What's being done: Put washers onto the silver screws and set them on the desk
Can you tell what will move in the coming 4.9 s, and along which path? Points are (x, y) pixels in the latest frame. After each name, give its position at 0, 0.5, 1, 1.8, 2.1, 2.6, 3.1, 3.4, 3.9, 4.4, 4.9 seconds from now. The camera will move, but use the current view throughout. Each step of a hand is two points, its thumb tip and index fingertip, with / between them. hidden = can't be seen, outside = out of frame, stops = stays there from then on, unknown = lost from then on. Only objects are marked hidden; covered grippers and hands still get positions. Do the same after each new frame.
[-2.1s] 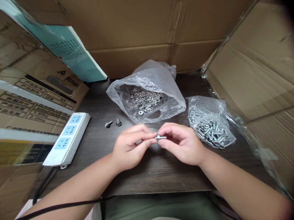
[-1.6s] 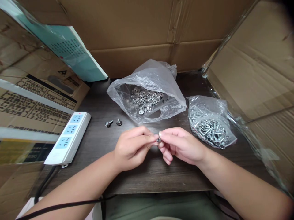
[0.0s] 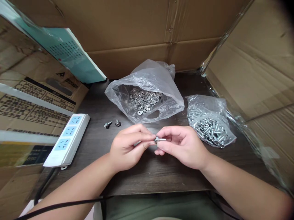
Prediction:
silver screw with washer and nut: (159, 140) (160, 143) (158, 144) (157, 138) (157, 140) (151, 134) (111, 113) (107, 116) (111, 118) (105, 119) (105, 119)
silver screw: hidden hidden hidden hidden hidden hidden hidden hidden hidden (180, 130) (139, 122)
left hand: (151, 143)/(157, 140) (152, 146)/(160, 145) (152, 146)/(158, 146) (155, 141)/(157, 140) (154, 142)/(155, 143) (149, 139)/(152, 132) (113, 115)/(110, 115) (107, 118)/(105, 116) (112, 118)/(107, 119) (145, 134)/(146, 126) (136, 128)/(137, 125)
right hand: (158, 144)/(156, 141) (159, 146)/(158, 148) (157, 143)/(160, 148) (157, 138)/(158, 141) (157, 138)/(160, 143) (155, 135)/(155, 139) (194, 124)/(194, 131) (211, 131)/(214, 138) (209, 131)/(211, 137) (185, 125)/(185, 130) (142, 116)/(143, 123)

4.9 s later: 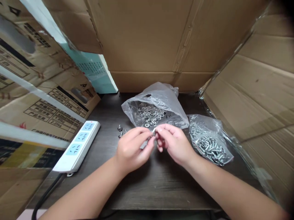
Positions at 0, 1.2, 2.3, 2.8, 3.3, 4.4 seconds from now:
silver screw: (153, 133) (142, 120) (139, 116) (143, 120) (143, 121) (165, 143)
flat silver washer: (147, 125) (145, 119) (138, 116) (142, 121) (141, 121) (162, 144)
left hand: (151, 138)/(153, 135) (141, 124)/(141, 122) (140, 119)/(138, 115) (144, 123)/(140, 119) (144, 123)/(141, 119) (164, 146)/(164, 145)
right hand: (157, 128)/(156, 134) (147, 119)/(144, 123) (151, 127)/(148, 128) unknown

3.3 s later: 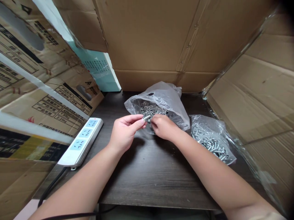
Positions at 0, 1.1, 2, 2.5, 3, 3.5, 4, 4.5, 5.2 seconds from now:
silver screw: (146, 119) (167, 142) (167, 142) (167, 141) (168, 144) stops
flat silver washer: (144, 119) (165, 141) stops
left hand: (147, 121)/(144, 117) (166, 145)/(166, 143) (165, 144)/(169, 144) (165, 144)/(168, 142) (166, 145)/(168, 144) stops

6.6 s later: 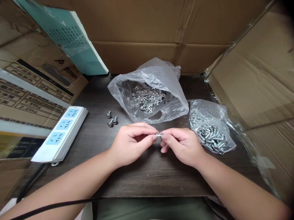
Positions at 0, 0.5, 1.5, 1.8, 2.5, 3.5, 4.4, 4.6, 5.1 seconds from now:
right hand: (161, 137)/(158, 139) (163, 137)/(162, 139) (160, 141)/(158, 135) (162, 136)/(163, 143) (160, 143)/(160, 134) (162, 134)/(163, 144) (162, 138)/(159, 139) (161, 137)/(161, 140) (161, 137)/(160, 144)

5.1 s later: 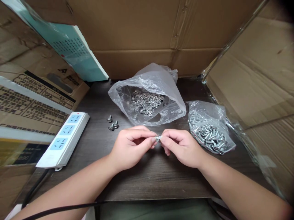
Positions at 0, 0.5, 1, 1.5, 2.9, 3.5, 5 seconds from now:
right hand: (160, 139)/(160, 146) (162, 141)/(159, 141) (163, 143)/(159, 141) (161, 145)/(158, 141) (162, 140)/(158, 139) (160, 141)/(159, 145) (160, 141)/(162, 150)

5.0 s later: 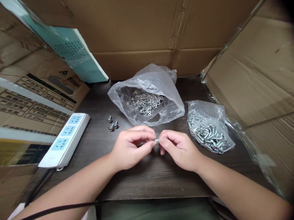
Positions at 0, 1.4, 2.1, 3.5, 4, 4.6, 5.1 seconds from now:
silver screw: (157, 141) (160, 141) (163, 143) (158, 140) (113, 120) hidden hidden
flat silver washer: (157, 141) (159, 141) (158, 143) (155, 140) (111, 120) hidden hidden
small silver nut: (158, 141) (160, 141) (160, 143) (156, 140) (113, 120) hidden hidden
left hand: (156, 144)/(158, 143) (153, 145)/(161, 144) (155, 146)/(159, 146) (156, 149)/(160, 129) (117, 123)/(114, 123) (118, 119)/(114, 121) (121, 112)/(120, 111)
right hand: (158, 141)/(161, 149) (159, 142)/(159, 147) (162, 146)/(161, 146) (158, 142)/(156, 143) (163, 135)/(159, 136) (164, 135)/(160, 136) (167, 132)/(164, 134)

